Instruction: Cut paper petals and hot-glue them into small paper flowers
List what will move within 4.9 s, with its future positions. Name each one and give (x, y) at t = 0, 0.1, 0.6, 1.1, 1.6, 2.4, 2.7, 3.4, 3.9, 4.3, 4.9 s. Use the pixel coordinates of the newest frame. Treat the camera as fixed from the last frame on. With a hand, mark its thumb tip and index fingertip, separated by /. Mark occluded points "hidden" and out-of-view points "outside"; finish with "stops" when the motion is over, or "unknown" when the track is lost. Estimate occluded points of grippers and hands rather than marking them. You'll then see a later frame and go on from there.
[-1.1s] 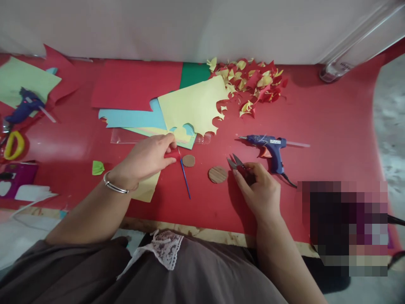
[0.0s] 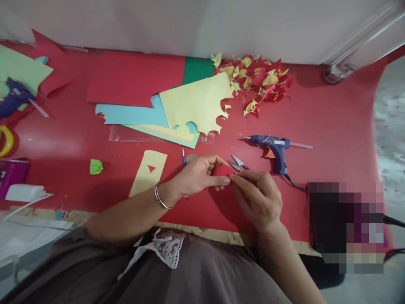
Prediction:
left hand: (238, 184)/(227, 171) (238, 180)/(228, 174) (230, 179)/(221, 176) (230, 178)/(225, 175) (236, 177)/(228, 173) (236, 182)/(232, 173) (235, 181)/(231, 166) (232, 179)/(234, 160) (233, 177)/(228, 163) (236, 174)/(225, 166) (235, 181)/(223, 183)
right hand: (237, 183)/(229, 177) (237, 183)/(229, 178) (236, 182)/(230, 177) (234, 185)/(226, 181) (238, 179)/(236, 179) (235, 180)/(235, 183) (235, 179)/(237, 182) (234, 179)/(238, 179) (233, 178)/(236, 176) (231, 178)/(232, 178) (233, 178)/(234, 185)

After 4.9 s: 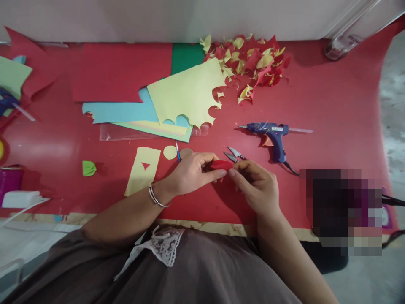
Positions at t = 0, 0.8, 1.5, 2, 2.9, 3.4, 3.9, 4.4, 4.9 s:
left hand: (230, 173)/(218, 176) (232, 172)/(221, 181) (223, 164)/(216, 175) (227, 169)/(214, 179) (225, 165)/(214, 161) (228, 170)/(223, 170) (230, 176)/(225, 172) (228, 175)/(224, 175) (229, 179)/(221, 180)
right hand: (229, 170)/(231, 177) (229, 172)/(233, 180) (238, 167)/(239, 173) (232, 169)/(235, 178) (231, 173)/(228, 174) (229, 172)/(227, 174) (228, 171)/(231, 174) (227, 172)/(229, 174) (227, 173)/(228, 177)

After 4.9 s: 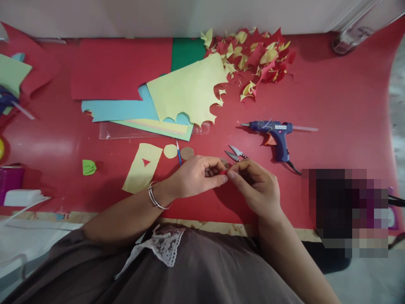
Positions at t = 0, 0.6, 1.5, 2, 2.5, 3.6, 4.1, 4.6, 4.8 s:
round red paper piece: (225, 172) (224, 175) (225, 171) (218, 173) (216, 172) hidden hidden hidden hidden
round yellow paper piece: (170, 151) (170, 151) (170, 151) (170, 151) (172, 153) (224, 168) (219, 170) stops
left hand: (230, 179)/(223, 180) (229, 184)/(221, 183) (230, 173)/(222, 181) (169, 146)/(170, 145) (165, 146)/(166, 150) (226, 173)/(224, 171) stops

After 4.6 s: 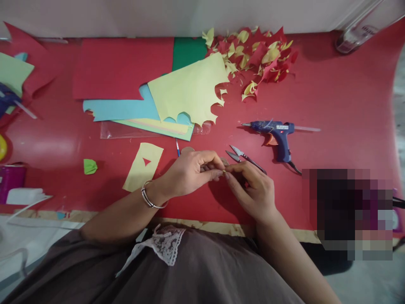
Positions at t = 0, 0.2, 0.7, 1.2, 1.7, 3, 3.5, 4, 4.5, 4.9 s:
left hand: (224, 173)/(222, 174) (225, 176)/(223, 173) (224, 174)/(218, 179) (227, 171)/(219, 175) (218, 180)/(212, 180) (224, 165)/(218, 164) (227, 170)/(222, 164) (229, 173)/(226, 170) (228, 176)/(227, 174) (226, 174)/(227, 175)

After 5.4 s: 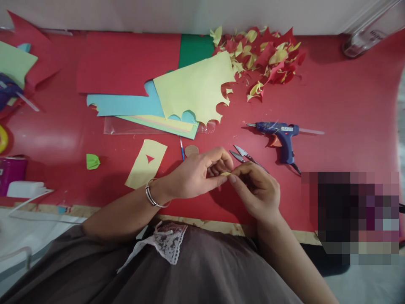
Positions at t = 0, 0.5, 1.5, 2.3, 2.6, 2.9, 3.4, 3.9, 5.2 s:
round red paper piece: hidden hidden hidden hidden (225, 168) (229, 171) (233, 166) stops
round yellow paper piece: (226, 174) (227, 179) (229, 169) (237, 169) (237, 168) (235, 168) (231, 167) (230, 165) (228, 170)
left hand: (234, 180)/(230, 172) (233, 183)/(228, 177) (218, 169)/(219, 170) (220, 171)/(223, 173) (222, 170)/(216, 166) (225, 175)/(221, 169) (232, 167)/(229, 163) (233, 167)/(224, 163) (236, 167)/(226, 162)
right hand: (230, 176)/(233, 182) (231, 179)/(234, 185) (236, 171)/(236, 176) (243, 170)/(244, 176) (242, 171)/(242, 177) (238, 171)/(240, 177) (236, 171)/(236, 175) (234, 173)/(233, 174) (234, 172)/(233, 172)

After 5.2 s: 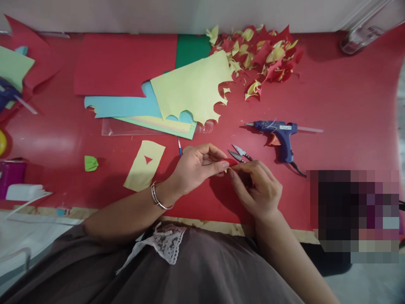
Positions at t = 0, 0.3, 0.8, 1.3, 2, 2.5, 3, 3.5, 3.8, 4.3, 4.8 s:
round red paper piece: (230, 162) (232, 164) (227, 166) (226, 163) (231, 165) (225, 152) (218, 141) (219, 142) stops
round yellow paper piece: (226, 170) (228, 173) (229, 168) (226, 167) (228, 172) (223, 158) (217, 147) (217, 148) stops
blue hot glue gun: (277, 128) (277, 128) (277, 128) (277, 128) (277, 128) (277, 128) (276, 128) (269, 133) (265, 135) stops
left hand: (234, 166)/(225, 161) (236, 168)/(226, 164) (236, 174)/(230, 164) (225, 171)/(225, 160) (229, 172)/(232, 164) (223, 157)/(226, 150) (213, 147)/(218, 139) (212, 147)/(219, 140) (214, 149)/(220, 141) (215, 152)/(218, 142) (215, 150)/(217, 137)
right hand: (232, 172)/(231, 171) (232, 172)/(237, 164) (236, 170)/(235, 172) (231, 171)/(232, 170) (242, 169)/(239, 173) (272, 156)/(271, 160) (263, 144)/(288, 137) (260, 153)/(283, 143) (257, 156)/(280, 144) stops

